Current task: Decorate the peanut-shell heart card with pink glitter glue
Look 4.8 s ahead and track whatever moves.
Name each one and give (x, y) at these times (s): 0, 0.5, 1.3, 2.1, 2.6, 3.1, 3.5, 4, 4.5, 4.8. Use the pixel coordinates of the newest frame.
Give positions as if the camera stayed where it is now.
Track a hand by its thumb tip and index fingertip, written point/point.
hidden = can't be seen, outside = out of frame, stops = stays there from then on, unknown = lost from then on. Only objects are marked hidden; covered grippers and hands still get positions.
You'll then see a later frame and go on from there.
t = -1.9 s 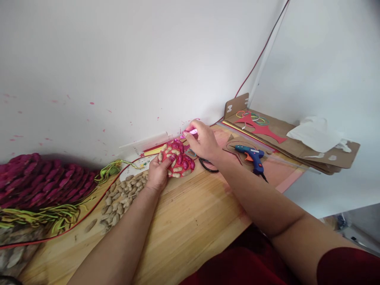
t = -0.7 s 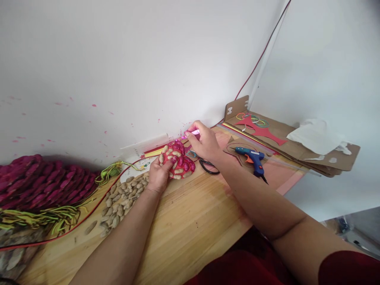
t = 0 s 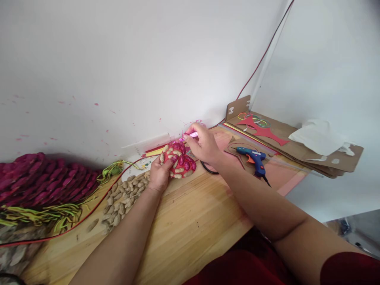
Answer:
pink glitter glue pen: (191, 136) (190, 136) (188, 139) (188, 139) (188, 139) (209, 116) (203, 121) (200, 121) (200, 120) (206, 116)
right hand: (185, 135)/(187, 137) (185, 134)/(187, 137) (182, 138)/(184, 140) (183, 138)/(183, 140) (182, 138)/(183, 139) (206, 111)/(208, 114) (202, 123)/(202, 122) (195, 124)/(199, 125) (197, 118)/(200, 120) (203, 112)/(204, 115)

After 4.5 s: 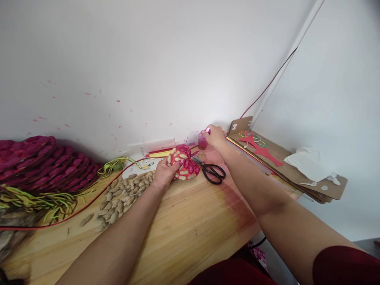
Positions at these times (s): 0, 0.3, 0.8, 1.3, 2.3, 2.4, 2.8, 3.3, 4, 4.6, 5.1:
pink glitter glue pen: (207, 131) (213, 128) (195, 148) (191, 154) stops
right hand: (204, 129)/(206, 131) (211, 124)/(211, 127) (190, 146)/(191, 148) (185, 153)/(185, 154) (183, 155)/(185, 157) stops

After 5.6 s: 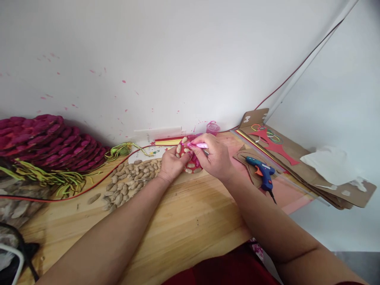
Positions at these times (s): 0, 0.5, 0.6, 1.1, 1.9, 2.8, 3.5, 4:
pink glitter glue pen: (198, 146) (199, 144) (200, 143) (203, 141) stops
right hand: (194, 145)/(192, 146) (193, 144)/(193, 146) (194, 143)/(194, 145) (197, 141)/(198, 142) (200, 138)/(200, 139) stops

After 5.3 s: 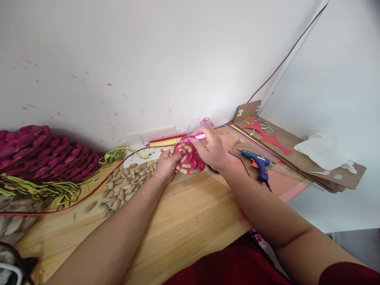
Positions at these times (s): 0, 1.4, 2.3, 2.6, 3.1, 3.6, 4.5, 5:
peanut-shell heart card: (189, 156) (188, 156) (188, 157) (188, 156) (188, 155) (188, 154) (185, 149) (185, 148)

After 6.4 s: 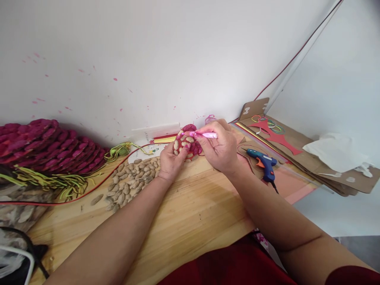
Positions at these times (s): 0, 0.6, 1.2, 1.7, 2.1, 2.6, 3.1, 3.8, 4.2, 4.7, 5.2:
left hand: (189, 146)/(186, 147) (188, 145)/(186, 145) (188, 145)/(185, 146) (186, 145)/(183, 148) (185, 145)/(180, 153) (184, 145)/(180, 152) (183, 144)/(182, 145) (181, 144)/(182, 141) stops

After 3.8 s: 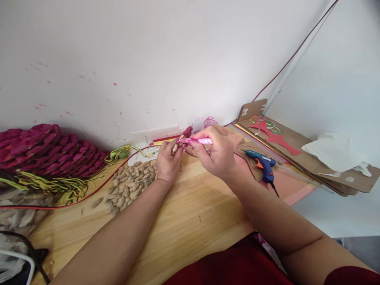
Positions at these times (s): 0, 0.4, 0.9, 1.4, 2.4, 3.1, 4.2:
right hand: (192, 140)/(194, 141) (194, 137)/(196, 139) (194, 137)/(196, 139) (196, 137)/(197, 139) (196, 137)/(196, 139) (190, 143)/(191, 145) (198, 135)/(200, 137)

